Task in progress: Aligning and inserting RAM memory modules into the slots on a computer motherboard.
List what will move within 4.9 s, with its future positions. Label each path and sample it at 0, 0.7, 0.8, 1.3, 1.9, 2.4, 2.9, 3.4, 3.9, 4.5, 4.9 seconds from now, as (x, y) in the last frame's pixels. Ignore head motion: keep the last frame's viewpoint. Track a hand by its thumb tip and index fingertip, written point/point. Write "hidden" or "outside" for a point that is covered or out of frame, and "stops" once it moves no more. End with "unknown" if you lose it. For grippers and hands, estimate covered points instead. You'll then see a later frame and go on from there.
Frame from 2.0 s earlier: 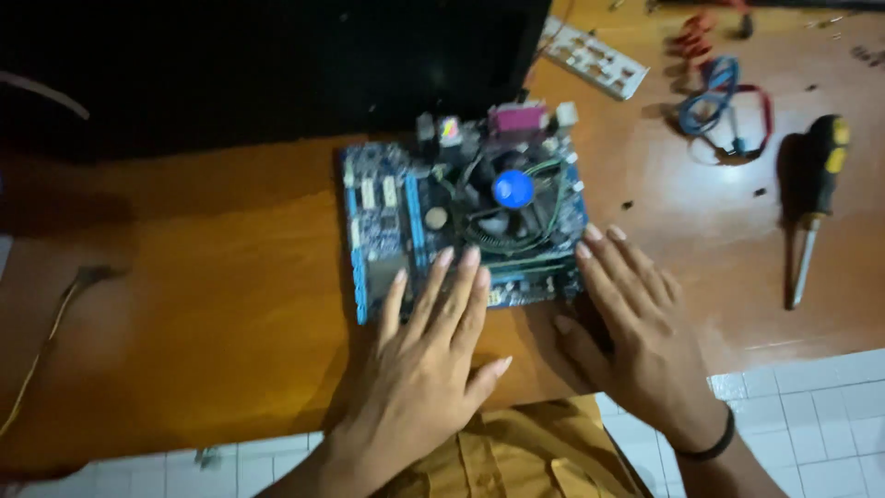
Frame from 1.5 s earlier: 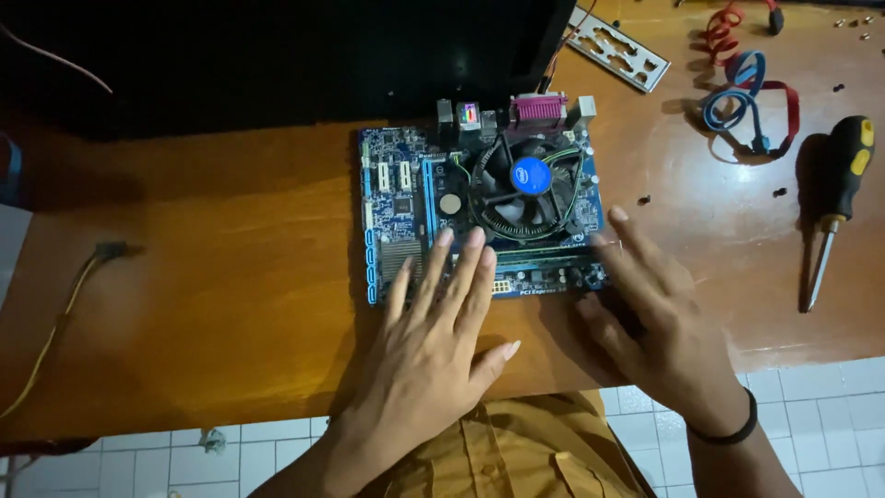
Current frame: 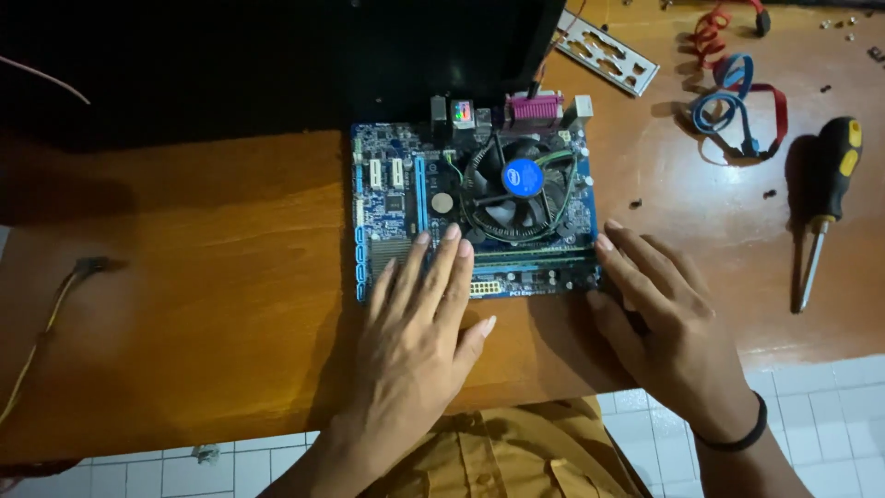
left hand: (491, 321)/(464, 246) (486, 324)/(478, 252) (487, 328)/(475, 251) (450, 304)/(456, 230) (470, 256)/(462, 157) (473, 275)/(462, 162) (498, 260)/(450, 143) (497, 257)/(448, 147) (487, 259)/(449, 149) (487, 254)/(452, 147) (484, 245)/(454, 146)
right hand: (596, 298)/(595, 240) (592, 303)/(585, 244) (598, 298)/(587, 248) (606, 299)/(583, 235) (618, 100)/(618, 76) (649, 95)/(646, 72) (562, 267)/(550, 101) (556, 262)/(545, 117) (578, 261)/(551, 132) (578, 268)/(549, 133) (582, 269)/(562, 135)

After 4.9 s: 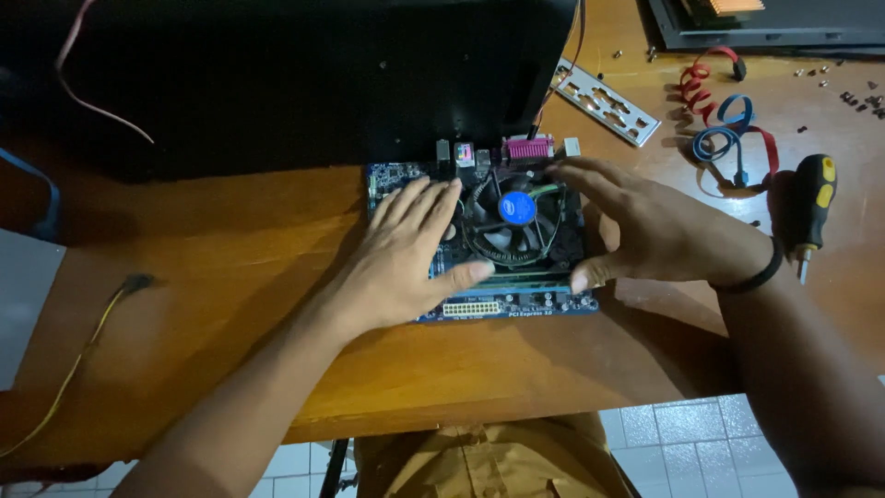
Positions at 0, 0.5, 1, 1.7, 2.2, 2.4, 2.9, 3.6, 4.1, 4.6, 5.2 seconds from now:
blue motherboard with CPU fan and RAM: (480, 235) (480, 235) (480, 235) (470, 233) (464, 234) (461, 235) (471, 243) (472, 273) (481, 281) (478, 264) (492, 273)
left hand: (485, 266)/(457, 181) (493, 275)/(456, 180) (475, 279)/(440, 167) (393, 191)/(367, 183) (395, 205)/(359, 233) (395, 198)/(354, 228) (388, 195)/(356, 235) (380, 292)/(410, 266) (425, 284)/(467, 275) (413, 264)/(461, 228) (431, 285)/(461, 277)
right hand: (577, 288)/(553, 168) (562, 281)/(548, 166) (579, 293)/(554, 161) (516, 283)/(505, 173) (489, 270)/(496, 149) (511, 277)/(507, 158) (536, 294)/(506, 182) (511, 311)/(481, 194) (510, 324)/(487, 207) (504, 309)/(487, 210) (512, 297)/(496, 212)

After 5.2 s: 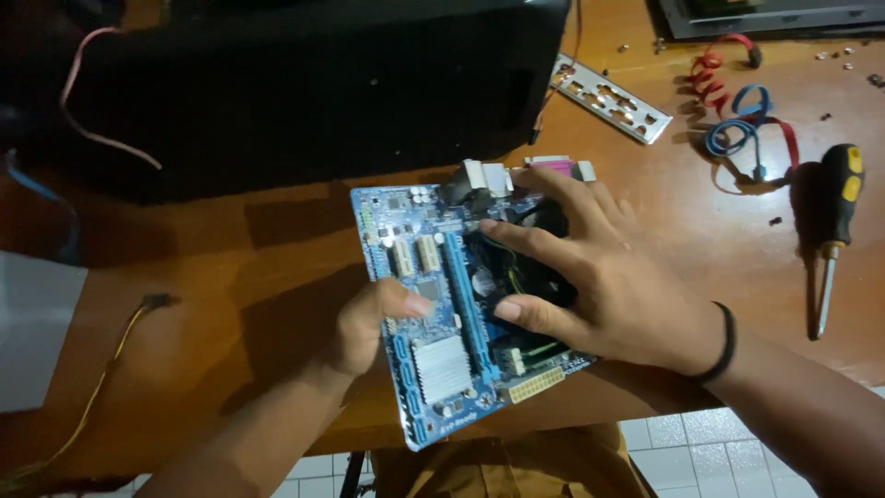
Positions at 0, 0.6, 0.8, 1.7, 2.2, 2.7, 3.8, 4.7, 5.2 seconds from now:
blue motherboard with CPU fan and RAM: (485, 289) (477, 279) (477, 271) (501, 249) (511, 264) (533, 284) (479, 240) (489, 220) (509, 252)
left hand: (424, 303)/(455, 293) (393, 324)/(405, 336) (393, 315)/(401, 330) (372, 238)/(431, 228) (386, 254)/(439, 208) (457, 391)/(488, 311) (396, 321)/(435, 283) (317, 230)/(385, 196) (370, 226)/(399, 211)
right hand: (503, 316)/(487, 227) (512, 324)/(538, 168) (512, 317)/(536, 168) (545, 260)/(588, 163) (564, 250)/(586, 171) (598, 263)/(574, 193) (582, 228)/(574, 151) (662, 130)/(659, 114) (684, 162)/(679, 158)

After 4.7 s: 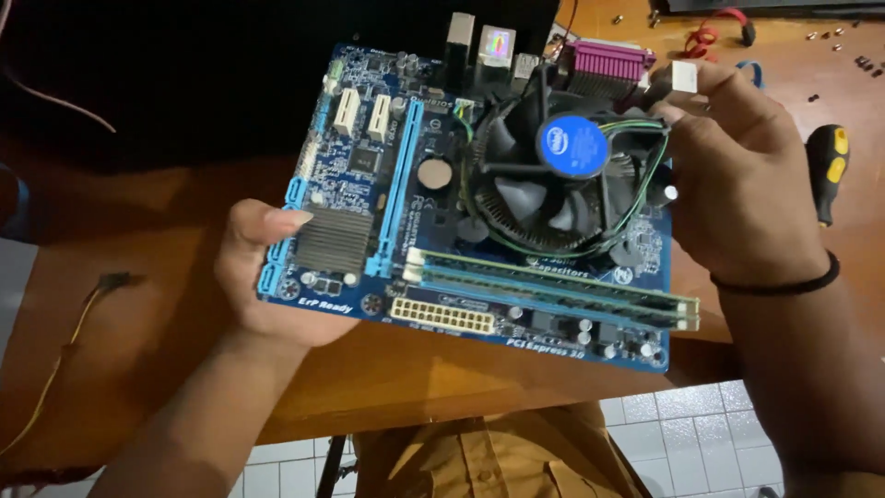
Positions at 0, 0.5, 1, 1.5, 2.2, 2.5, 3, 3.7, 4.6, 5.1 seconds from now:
blue motherboard with CPU fan and RAM: (484, 201) (505, 236) (502, 264) (498, 285) (502, 330) (487, 340) (474, 352) (475, 308) (480, 293) (478, 292)
left hand: (294, 208)/(371, 171) (354, 205)/(386, 190) (381, 210)/(397, 215) (403, 236)/(427, 246) (412, 244)/(433, 252) (401, 237)/(429, 237) (415, 223)/(431, 249) (426, 193)/(417, 232) (403, 385)/(364, 278) (358, 311)/(379, 285)
right hand: (669, 108)/(665, 90) (694, 141)/(688, 137) (678, 203)/(680, 138) (690, 243)/(716, 158) (677, 415)/(706, 244) (652, 422)/(686, 263) (622, 442)/(661, 293) (609, 400)/(672, 255) (613, 405)/(662, 282) (616, 392)/(676, 264)

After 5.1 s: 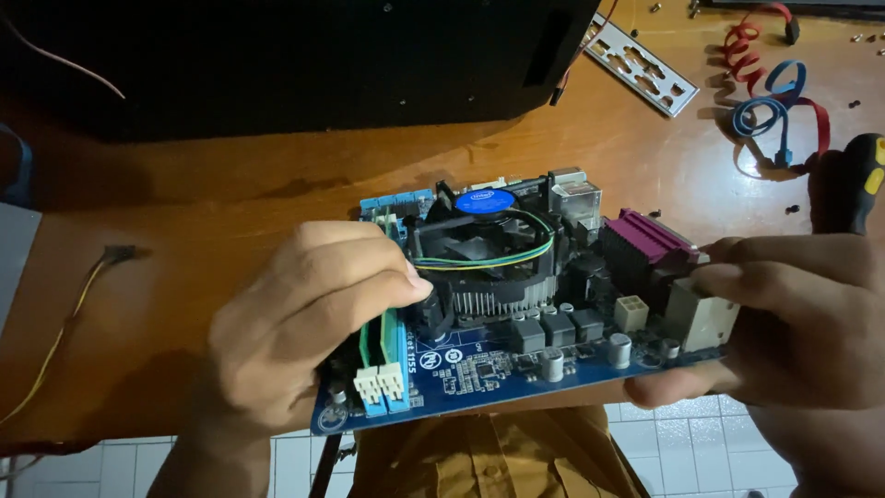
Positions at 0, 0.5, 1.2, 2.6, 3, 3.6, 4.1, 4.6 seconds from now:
left hand: (398, 317)/(418, 288) (396, 344)/(426, 280) (420, 334)/(420, 283) (436, 400)/(428, 295) (457, 309)/(376, 344) (439, 307)/(344, 326) (411, 428)/(392, 258) (406, 348)/(341, 224)
right hand: (643, 405)/(716, 278) (647, 393)/(714, 267) (637, 386)/(704, 256) (632, 405)/(693, 301) (636, 417)/(676, 320) (629, 410)/(691, 316) (647, 417)/(692, 312) (413, 296)/(441, 267)

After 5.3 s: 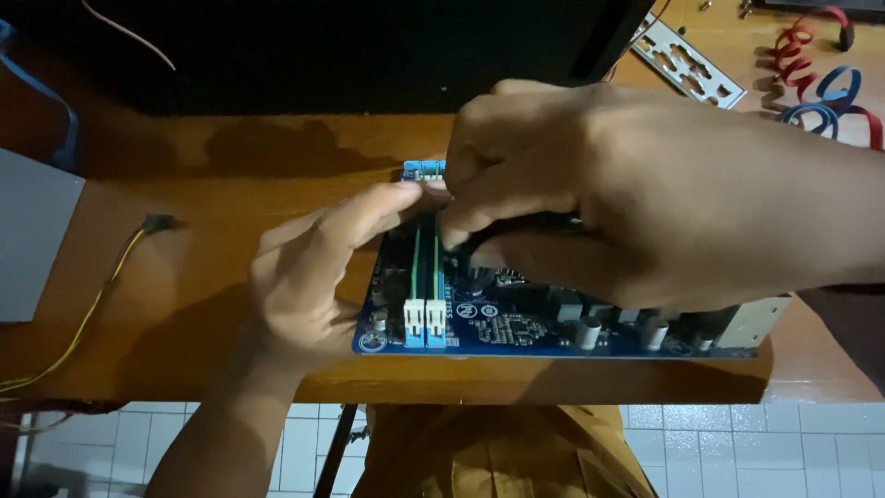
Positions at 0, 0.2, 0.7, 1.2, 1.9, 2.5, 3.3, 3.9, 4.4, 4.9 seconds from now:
blue motherboard with CPU fan and RAM: (550, 271) (543, 273) (547, 273) (549, 281) (555, 281) (571, 279) (552, 273) (552, 275) (538, 264) (497, 269)
left hand: (455, 319)/(405, 192) (453, 322)/(397, 193) (455, 318)/(405, 200) (464, 320)/(412, 213) (466, 311)/(424, 224) (479, 314)/(435, 231) (487, 311)/(464, 218) (474, 321)/(467, 250) (464, 332)/(450, 247) (324, 268)/(301, 144)
right hand: (494, 259)/(443, 248) (480, 261)/(455, 241) (499, 255)/(455, 253) (501, 262)/(448, 255) (514, 262)/(461, 254) (492, 268)/(468, 266) unknown

